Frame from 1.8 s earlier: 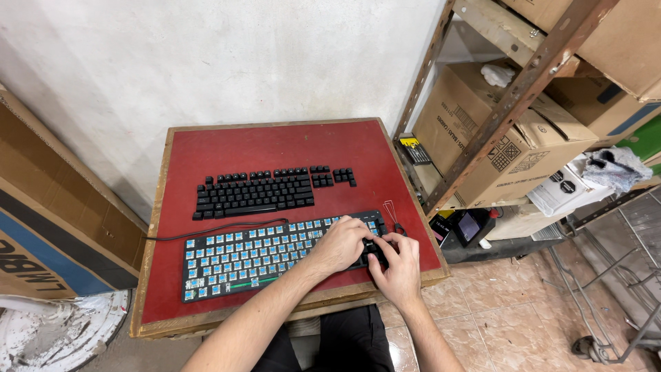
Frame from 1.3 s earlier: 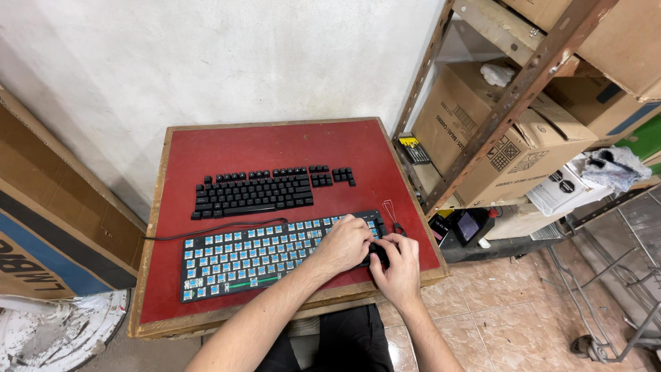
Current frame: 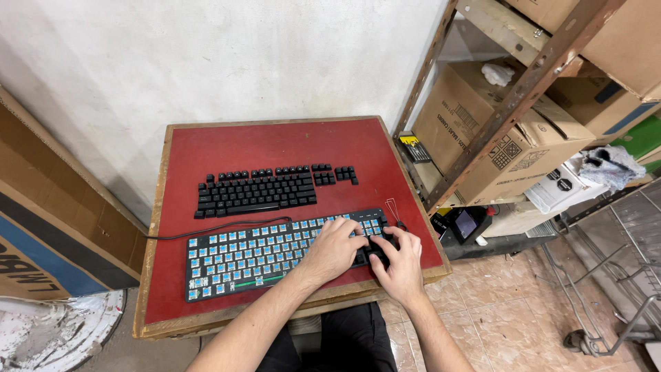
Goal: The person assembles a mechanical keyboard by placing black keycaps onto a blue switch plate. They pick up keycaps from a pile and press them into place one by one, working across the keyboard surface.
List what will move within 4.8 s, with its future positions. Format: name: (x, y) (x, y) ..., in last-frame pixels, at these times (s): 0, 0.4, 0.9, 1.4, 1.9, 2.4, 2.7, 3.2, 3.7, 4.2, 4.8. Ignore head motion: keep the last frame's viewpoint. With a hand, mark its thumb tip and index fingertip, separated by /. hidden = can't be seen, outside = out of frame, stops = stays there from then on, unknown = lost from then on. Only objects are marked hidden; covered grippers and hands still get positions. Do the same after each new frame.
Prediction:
black keycap: (354, 181) (354, 181) (354, 181) (354, 179) (366, 197) (380, 223) (384, 234) (384, 236) (383, 228) hidden hidden
left hand: (359, 243)/(361, 245) (346, 239)/(344, 225) stops
right hand: (373, 254)/(373, 237) (371, 256)/(373, 238) (366, 218)/(369, 201) (355, 196)/(355, 174) (369, 198)/(362, 195) (383, 227)/(383, 225) (385, 238)/(387, 237) (396, 239)/(387, 238) (391, 228)/(382, 226) (366, 196)/(361, 189) (363, 190)/(360, 180)

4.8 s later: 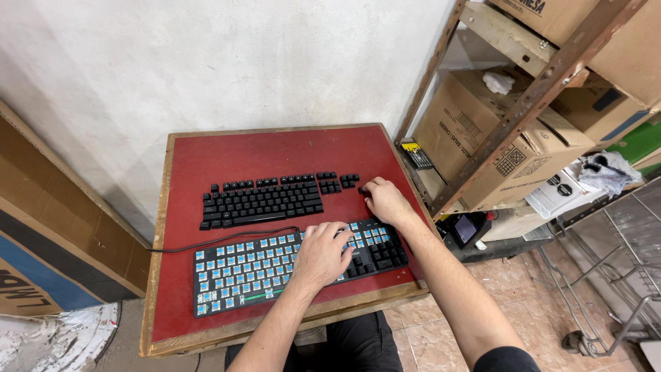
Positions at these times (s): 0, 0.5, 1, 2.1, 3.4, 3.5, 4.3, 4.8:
black keycap: (362, 189) (370, 202) (389, 233) (383, 228) hidden hidden hidden hidden
black keycap: (351, 184) (351, 184) (351, 184) (351, 184) (365, 202) (366, 205) (381, 236) (380, 236)
right hand: (368, 199)/(365, 188) (372, 207)/(372, 202) (391, 238)/(394, 234) (389, 228)/(383, 227) (366, 209)/(368, 204) (367, 210)/(368, 207) (383, 239)/(385, 237) (393, 240)/(387, 240)

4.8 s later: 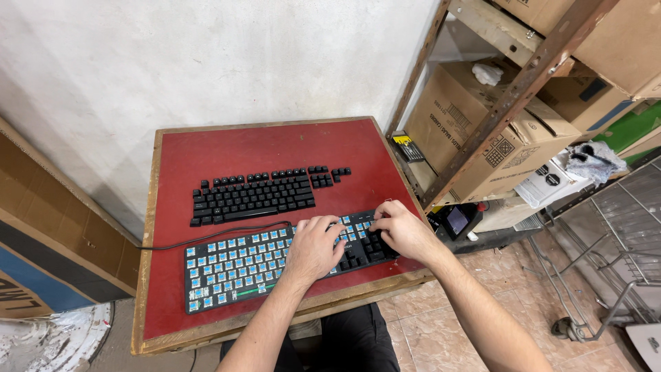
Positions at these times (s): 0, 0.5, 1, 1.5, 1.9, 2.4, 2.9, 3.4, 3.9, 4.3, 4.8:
black keycap: (337, 179) (337, 179) (337, 179) (342, 187) (347, 203) (349, 204) (363, 223) (365, 231) stops
right hand: (385, 233)/(379, 233) (379, 228)/(374, 231) (348, 203)/(344, 183) (347, 201)/(344, 188) (355, 204)/(354, 200) (349, 208)/(350, 204) (366, 225)/(364, 220) (369, 235)/(366, 234) (376, 230)/(369, 232) stops

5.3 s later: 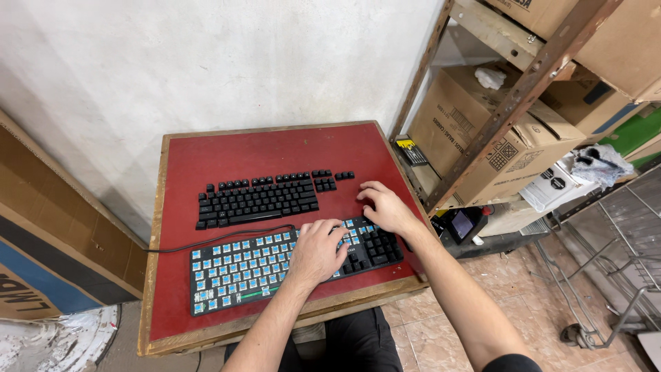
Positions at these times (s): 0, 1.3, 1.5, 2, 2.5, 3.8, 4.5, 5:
black keycap: (351, 175) (351, 201) (334, 213) (338, 215) (352, 210) (381, 223) hidden hidden
right hand: (365, 209)/(358, 199) (354, 203)/(352, 199) (337, 210)/(329, 210) (346, 215)/(336, 212) (354, 213)/(350, 206) (392, 222)/(383, 222) (373, 211)/(362, 210) (353, 196)/(348, 172)

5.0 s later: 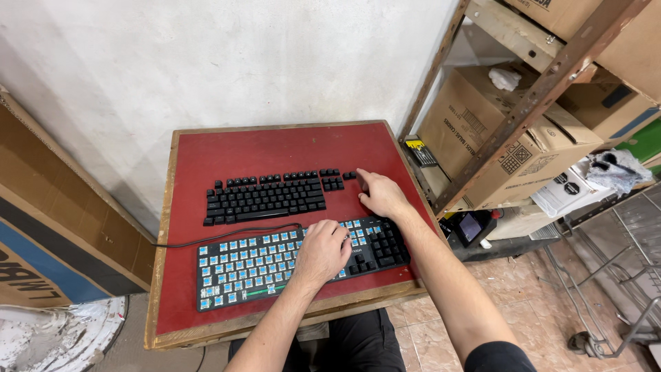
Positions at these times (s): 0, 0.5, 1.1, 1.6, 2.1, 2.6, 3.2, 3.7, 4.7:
black keycap: (352, 175) (359, 186) (372, 203) (380, 227) (379, 226) (380, 227) hidden hidden hidden
black keycap: (346, 176) (346, 176) (346, 176) (346, 176) (346, 176) (346, 176) (346, 176) (346, 176) (363, 209)
right hand: (361, 196)/(357, 172) (366, 197)/(362, 187) (370, 209)/(370, 204) (381, 228)/(380, 225) (384, 229)/(381, 229) (386, 228)/(380, 227) (365, 211)/(362, 192) (352, 192)/(349, 171) (367, 211)/(366, 205)

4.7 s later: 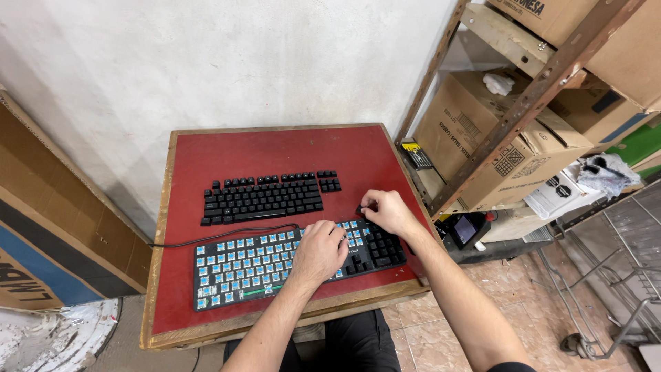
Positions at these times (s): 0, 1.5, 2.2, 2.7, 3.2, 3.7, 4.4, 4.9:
black keycap: (360, 211) (369, 227) hidden hidden hidden hidden hidden hidden
black keycap: (338, 187) (338, 187) (338, 187) (338, 187) (343, 199) (346, 202) (358, 238) (360, 241)
left hand: (345, 240)/(343, 236) (344, 240)/(343, 235) (344, 240)/(342, 235) (343, 240)/(342, 235) (329, 233)/(329, 228) stops
right hand: (364, 213)/(363, 207) (383, 229)/(370, 227) (366, 208)/(357, 197) (346, 200)/(341, 179) (351, 202)/(342, 188) (348, 205)/(345, 196) (361, 243)/(359, 238) (365, 247)/(362, 238)

